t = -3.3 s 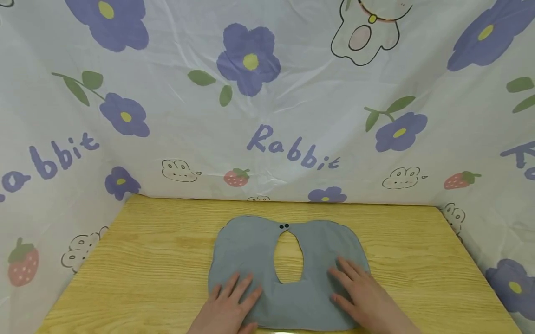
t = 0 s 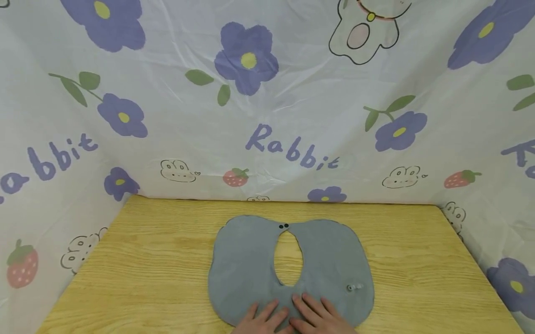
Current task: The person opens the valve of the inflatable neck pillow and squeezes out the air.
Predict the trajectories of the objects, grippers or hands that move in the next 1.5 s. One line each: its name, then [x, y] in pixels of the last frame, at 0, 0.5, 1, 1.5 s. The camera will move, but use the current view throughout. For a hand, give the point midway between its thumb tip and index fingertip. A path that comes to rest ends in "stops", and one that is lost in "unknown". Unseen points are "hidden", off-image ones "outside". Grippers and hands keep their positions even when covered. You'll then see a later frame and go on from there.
left hand: outside [286, 328] [268, 234] [264, 234]
right hand: [283, 329] [283, 318] [300, 234] [296, 238]

